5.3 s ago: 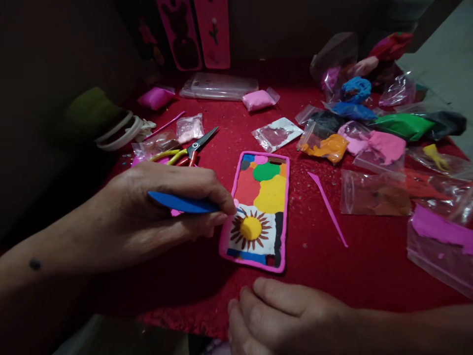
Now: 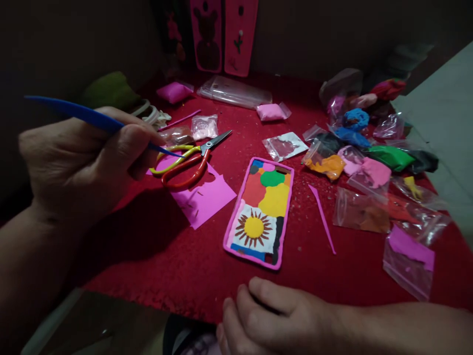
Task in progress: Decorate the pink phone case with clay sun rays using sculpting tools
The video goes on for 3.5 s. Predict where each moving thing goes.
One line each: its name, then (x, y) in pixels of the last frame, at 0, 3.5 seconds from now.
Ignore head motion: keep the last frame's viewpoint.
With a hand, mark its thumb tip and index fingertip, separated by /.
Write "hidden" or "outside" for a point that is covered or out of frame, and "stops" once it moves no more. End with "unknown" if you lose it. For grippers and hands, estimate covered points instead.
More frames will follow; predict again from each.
blue sculpting tool: (102, 121) (110, 190)
left hand: (147, 131)/(162, 139) (169, 204)/(164, 205)

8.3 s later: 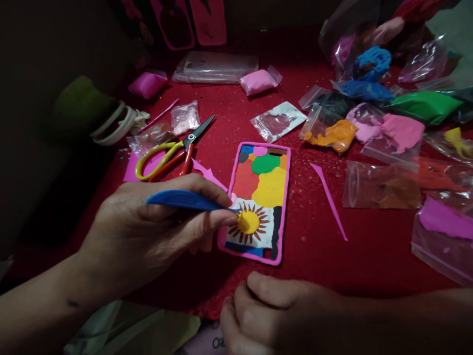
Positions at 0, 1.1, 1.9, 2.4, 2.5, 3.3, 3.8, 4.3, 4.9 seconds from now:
blue sculpting tool: (191, 200) (193, 199) (194, 197) (197, 198) (197, 198) (188, 197) (196, 200) (190, 199) (180, 192)

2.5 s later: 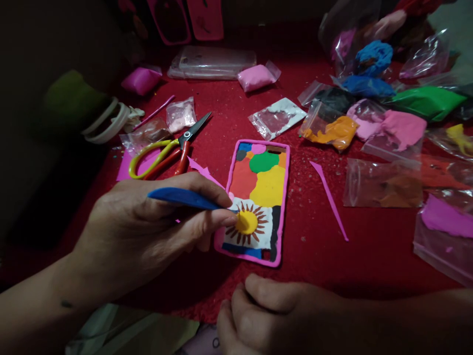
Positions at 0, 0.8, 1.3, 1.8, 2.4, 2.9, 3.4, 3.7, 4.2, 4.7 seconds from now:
blue sculpting tool: (191, 198) (181, 197) (190, 200) (183, 199) (172, 192) (126, 154) (163, 224) (170, 224) (168, 205) hidden
pink phone case with clay sun design: (254, 201) (254, 201) (254, 201) (254, 201) (254, 201) (254, 201) (254, 201) (250, 196) (269, 185) (291, 166)
left hand: (234, 217)/(231, 210) (237, 213)/(228, 210) (233, 215)/(232, 214) (228, 214)/(228, 213) (229, 206)/(222, 206) (150, 147)/(170, 181) (186, 208)/(194, 246) (187, 202)/(206, 220) (183, 194)/(199, 219) unknown
right hand: (236, 350)/(222, 322) (235, 342)/(222, 322) (232, 351)/(222, 327) (229, 349)/(222, 325) (238, 338)/(223, 324) outside (304, 210)/(293, 220) (277, 201)/(264, 204) (276, 213)/(268, 169) (323, 202)/(302, 130)

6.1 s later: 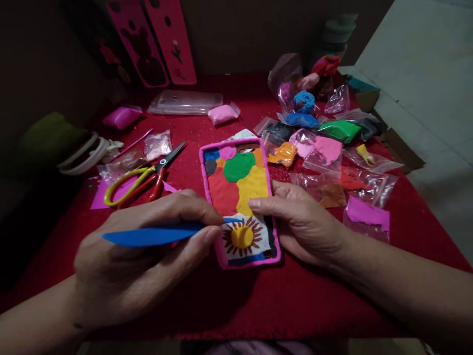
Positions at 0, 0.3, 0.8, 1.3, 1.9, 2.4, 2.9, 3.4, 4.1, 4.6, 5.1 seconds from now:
blue sculpting tool: (169, 235) (175, 238) (175, 236) (172, 229) (173, 233) (171, 235) (179, 232) (176, 232) stops
left hand: (217, 227)/(224, 231) (219, 231)/(227, 236) (224, 229)/(224, 237) (220, 228)/(224, 228) (218, 229)/(225, 231) (217, 230)/(225, 229) (228, 225)/(231, 202) (218, 229)/(225, 230) (216, 232)/(224, 235) (220, 232)/(228, 235) (219, 231)/(228, 234)
right hand: (246, 205)/(235, 190) (247, 207)/(236, 193) (246, 210)/(241, 199) (246, 211)/(247, 205) (246, 212)/(248, 206) (246, 213)/(243, 203) (245, 212)/(235, 198) (245, 213)/(234, 200) (247, 212)/(250, 207) (247, 212)/(240, 200) (247, 213)/(238, 200)

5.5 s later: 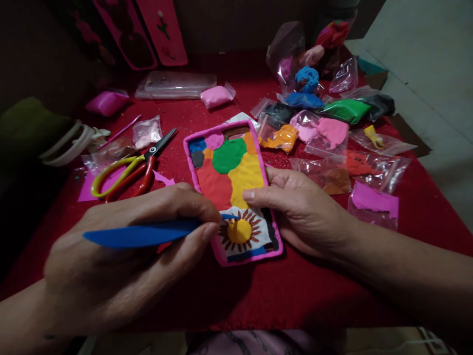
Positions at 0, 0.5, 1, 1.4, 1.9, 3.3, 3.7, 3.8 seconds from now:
blue sculpting tool: (158, 233) (158, 235) (159, 236) (148, 237) (142, 239) hidden (148, 236) (148, 234)

